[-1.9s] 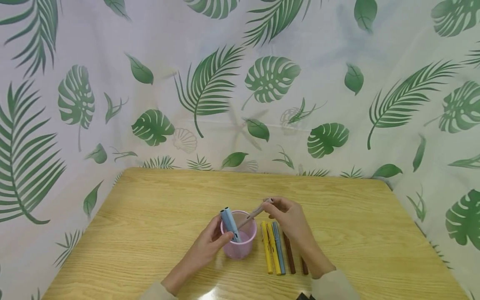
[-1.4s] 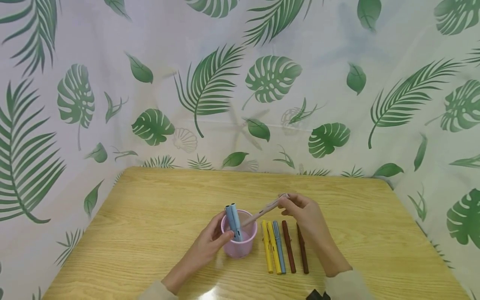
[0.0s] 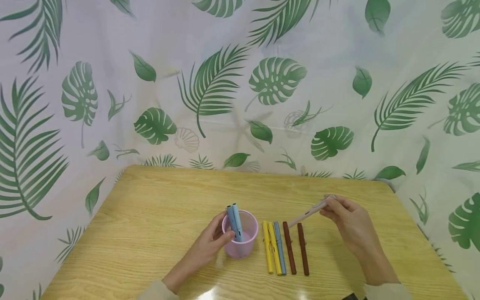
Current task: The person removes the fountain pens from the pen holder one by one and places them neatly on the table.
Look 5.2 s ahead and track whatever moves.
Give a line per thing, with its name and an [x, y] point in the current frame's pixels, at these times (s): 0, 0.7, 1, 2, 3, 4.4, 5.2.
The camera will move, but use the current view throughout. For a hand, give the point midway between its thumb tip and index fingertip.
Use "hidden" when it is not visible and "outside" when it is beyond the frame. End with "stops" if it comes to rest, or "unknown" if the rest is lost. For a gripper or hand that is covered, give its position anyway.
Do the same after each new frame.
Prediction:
gray fountain pen: [312, 211] [325, 223] [328, 227] [326, 244] [318, 250] stops
right hand: [324, 195] [336, 202] [337, 206] [328, 215] [317, 218] [315, 221] [308, 210]

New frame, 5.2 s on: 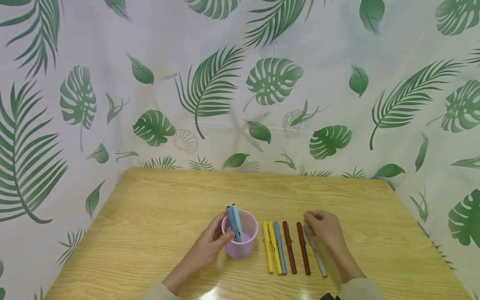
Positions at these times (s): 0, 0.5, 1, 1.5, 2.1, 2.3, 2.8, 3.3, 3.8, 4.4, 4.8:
light blue fountain pen: [238, 223] [238, 223] [238, 223] [238, 223] [238, 223] [238, 223] [238, 223] [241, 223] [247, 222] [250, 219] [254, 217]
right hand: [307, 209] [290, 202] [275, 198] [262, 198] [248, 202] [245, 203] [239, 206] [244, 206] [251, 206] [260, 206] [267, 205]

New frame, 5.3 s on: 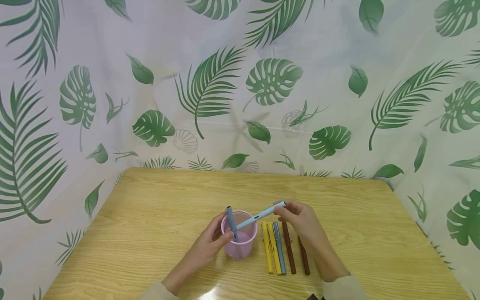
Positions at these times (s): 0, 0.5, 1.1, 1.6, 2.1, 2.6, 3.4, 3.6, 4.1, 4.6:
light blue fountain pen: [260, 215] [268, 213] [291, 210] [324, 222] [341, 225] [345, 230] [341, 237] [339, 239] [335, 242] [332, 243]
right hand: [278, 204] [287, 202] [302, 199] [323, 200] [339, 201] [343, 203] [336, 209] [335, 211] [332, 213] [330, 213]

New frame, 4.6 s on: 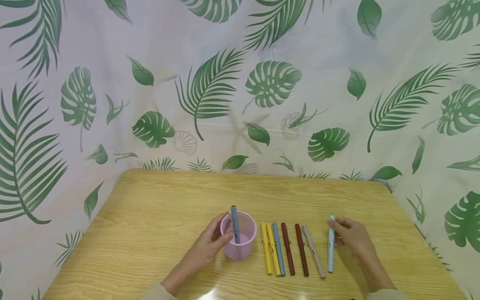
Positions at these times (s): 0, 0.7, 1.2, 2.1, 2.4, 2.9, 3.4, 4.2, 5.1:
light blue fountain pen: [331, 244] [326, 249] [326, 252] stops
right hand: [329, 214] [323, 218] [320, 220] [321, 222] [324, 217] [314, 210] [296, 203] [267, 200] [238, 203]

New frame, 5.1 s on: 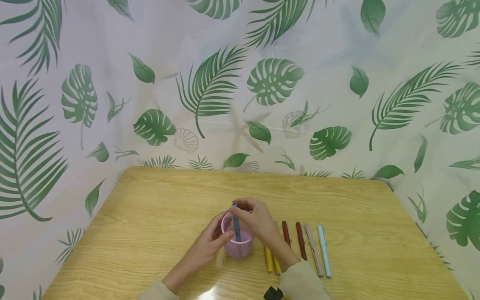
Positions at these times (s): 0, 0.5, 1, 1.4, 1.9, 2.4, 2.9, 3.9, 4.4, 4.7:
slate blue fountain pen: [236, 223] [236, 223] [242, 223] [246, 221] [249, 218] [256, 215] [264, 212] [276, 208] [299, 208] [318, 210]
right hand: [239, 201] [237, 206] [243, 206] [249, 203] [261, 200] [270, 198] [279, 195] [292, 193] [311, 192] [328, 195]

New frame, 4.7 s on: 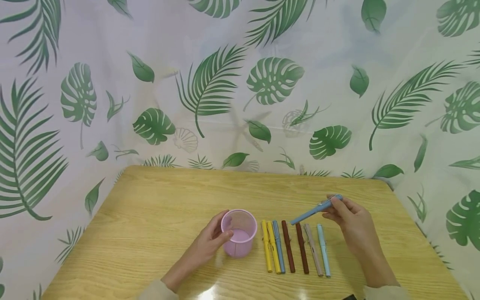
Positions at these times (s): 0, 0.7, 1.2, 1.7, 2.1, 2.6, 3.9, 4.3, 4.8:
slate blue fountain pen: [317, 209] [340, 217] [357, 228] [357, 238] [351, 243] [344, 247] [335, 253] stops
right hand: [328, 195] [348, 200] [360, 206] [359, 214] [352, 217] [344, 219] [332, 223] stops

